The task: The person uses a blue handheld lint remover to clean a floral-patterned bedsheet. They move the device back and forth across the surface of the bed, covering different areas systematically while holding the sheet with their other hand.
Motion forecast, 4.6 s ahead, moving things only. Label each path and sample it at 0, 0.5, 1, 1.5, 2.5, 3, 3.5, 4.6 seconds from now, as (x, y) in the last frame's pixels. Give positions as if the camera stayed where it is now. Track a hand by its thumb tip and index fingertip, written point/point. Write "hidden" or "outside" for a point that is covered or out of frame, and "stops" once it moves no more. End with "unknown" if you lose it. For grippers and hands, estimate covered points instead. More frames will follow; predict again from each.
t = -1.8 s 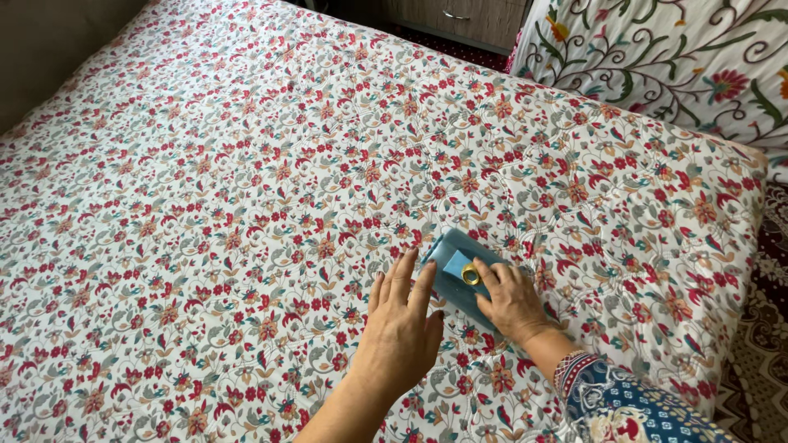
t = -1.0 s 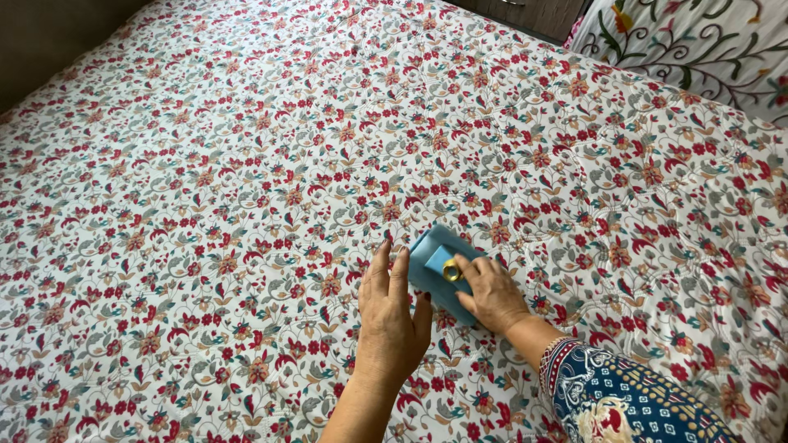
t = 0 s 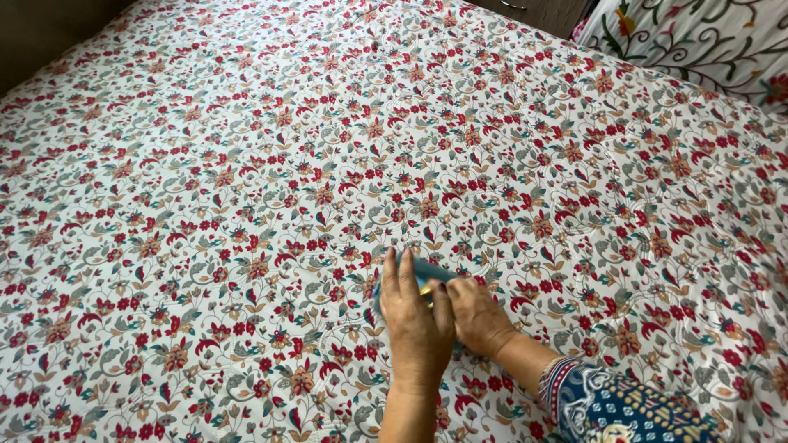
blue handheld lint remover: (424, 292) (499, 266) (521, 263) (421, 404) (501, 365) (456, 381) (561, 239) (436, 337)
left hand: (434, 288)/(400, 252) (436, 313)/(409, 270) (400, 409)/(376, 356) (446, 431)/(414, 381) outside/(432, 418) (506, 442)/(472, 388) (501, 387)/(468, 338) (442, 329)/(408, 297)
right hand: (445, 302)/(445, 290) (504, 288)/(514, 255) (527, 286)/(533, 255) (438, 433)/(426, 389) (519, 385)/(510, 349) (474, 406)/(456, 365) (560, 258)/(574, 226) (456, 350)/(432, 323)

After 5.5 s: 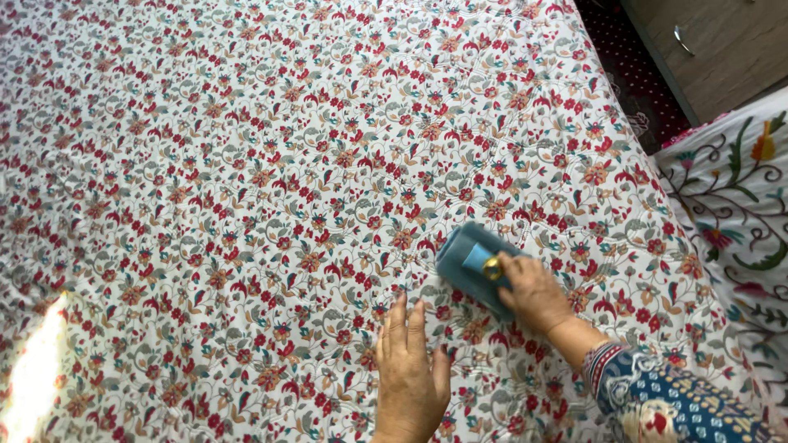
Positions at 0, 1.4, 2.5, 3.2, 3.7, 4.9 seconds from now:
blue handheld lint remover: (486, 268) (395, 324) (394, 187) (373, 187) (344, 297) (268, 208)
left hand: (440, 351)/(416, 303) (374, 379)/(326, 358) (391, 318)/(346, 297) (368, 345)/(319, 328) (353, 318)/(308, 304) (261, 270)/(221, 263)
right hand: (502, 291)/(504, 254) (419, 320)/(385, 316) (410, 198)/(394, 170) (381, 207)/(372, 176) (373, 300)/(343, 286) (286, 218)/(268, 193)

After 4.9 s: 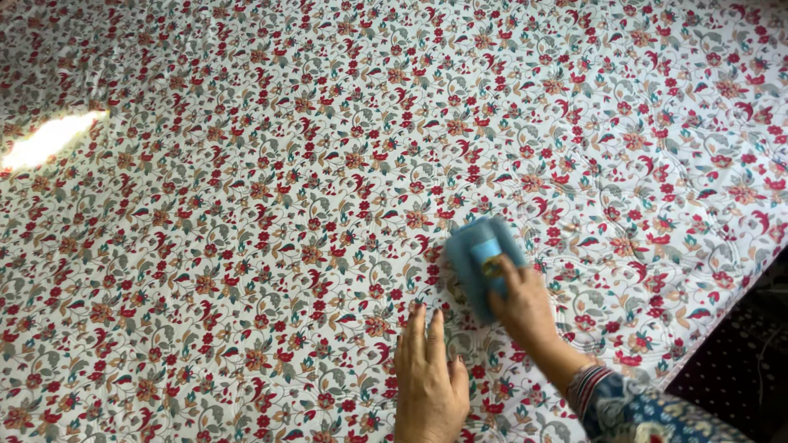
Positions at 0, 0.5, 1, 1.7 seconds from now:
blue handheld lint remover: (489, 267) (563, 203) (475, 295) (483, 295)
left hand: (458, 359)/(431, 312) (450, 329)/(427, 282) (474, 347)/(447, 310) (494, 306)/(468, 275)
right hand: (495, 291)/(504, 256) (570, 225)/(578, 191) (480, 328)/(489, 288) (583, 323)/(595, 284)

